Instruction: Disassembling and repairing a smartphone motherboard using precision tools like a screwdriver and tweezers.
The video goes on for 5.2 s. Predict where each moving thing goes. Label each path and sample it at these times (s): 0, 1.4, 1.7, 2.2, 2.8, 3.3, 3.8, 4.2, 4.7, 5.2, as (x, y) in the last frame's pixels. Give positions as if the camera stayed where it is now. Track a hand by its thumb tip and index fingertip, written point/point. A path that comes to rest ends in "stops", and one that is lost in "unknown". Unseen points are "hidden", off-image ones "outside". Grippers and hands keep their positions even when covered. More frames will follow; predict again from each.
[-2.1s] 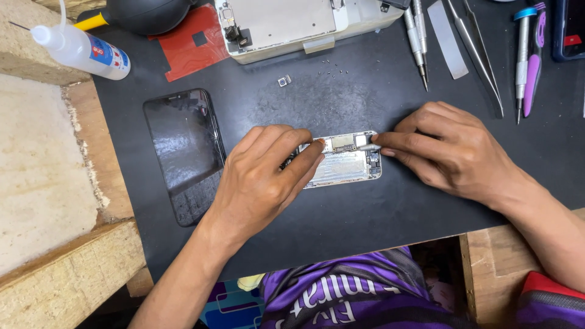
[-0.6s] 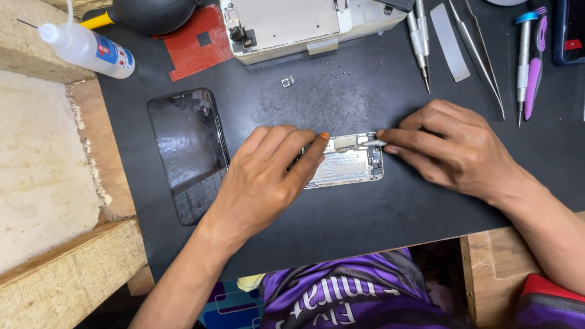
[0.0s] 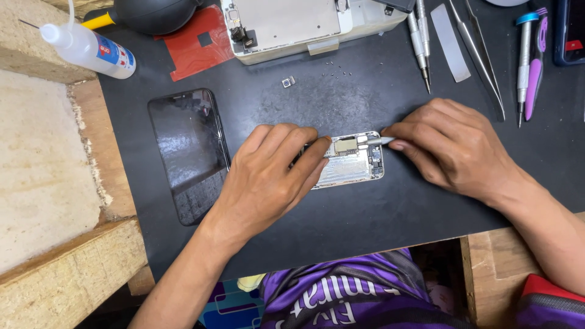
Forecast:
silver screwdriver with red cap: (382, 141) (372, 133) (391, 131) (395, 137) (398, 136) (397, 136) (382, 164) (381, 160) (382, 151) (389, 141)
left hand: (324, 151)/(326, 143) (324, 159)/(324, 144) (322, 157)/(323, 145) (317, 154)/(325, 153) (321, 154)/(322, 152) (317, 149)/(325, 148) (316, 146)/(324, 147) (316, 145)/(323, 146) (316, 150)/(316, 150) (328, 144)/(329, 139)
right hand: (391, 140)/(388, 131) (350, 164)/(338, 144) (362, 161)/(357, 143) (366, 162)/(362, 140) (367, 161)/(355, 138) (374, 156)/(368, 141) (357, 161)/(364, 150) (359, 160)/(365, 147) (364, 156)/(351, 135) (372, 144)/(362, 138)

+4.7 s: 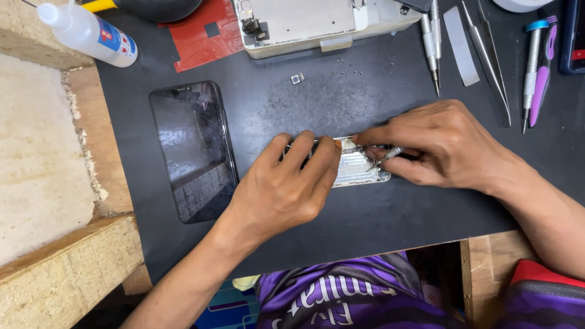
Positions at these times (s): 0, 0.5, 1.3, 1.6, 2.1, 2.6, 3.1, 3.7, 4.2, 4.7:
silver screwdriver with red cap: (393, 153) (400, 142) (399, 158) (398, 159) (416, 135) (404, 146) (400, 157) (413, 155) (415, 153) (455, 111)
left hand: (328, 150)/(327, 150) (340, 144)/(341, 139) (337, 144)/(339, 138) (339, 142)/(337, 141) (337, 142)/(337, 142) (341, 145)/(343, 142) (348, 194)/(341, 137) (353, 179)/(338, 134) (353, 180)/(338, 135) (350, 188)/(335, 140)
right hand: (375, 157)/(362, 135) (382, 145)/(372, 139) (368, 161)/(376, 148) (364, 160)/(376, 152) (393, 157)/(391, 144) (394, 154)/(390, 140) (379, 188)/(384, 140) (387, 173)/(392, 136) (391, 175)/(392, 134) (469, 142)/(441, 98)

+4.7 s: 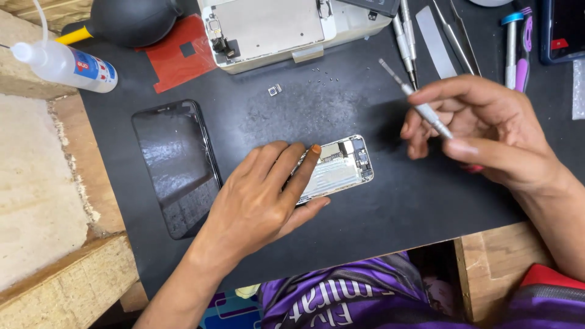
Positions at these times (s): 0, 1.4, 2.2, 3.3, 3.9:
silver screwdriver with red cap: (428, 115) (381, 157) (362, 169) (345, 124) (431, 108)
open white phone housing: (329, 172) (328, 180) (322, 182) (332, 172) (332, 172)
phone motherboard: (329, 151) (329, 151) (319, 168) (287, 141) (291, 138)
left hand: (332, 197)/(313, 151) (316, 170)/(319, 159) (317, 203)/(303, 143) (273, 156)/(264, 138) (309, 166)/(355, 157)
right hand: (443, 146)/(415, 103) (373, 161)/(361, 146) (343, 184)/(342, 161) (319, 150)/(314, 121) (422, 128)/(406, 116)

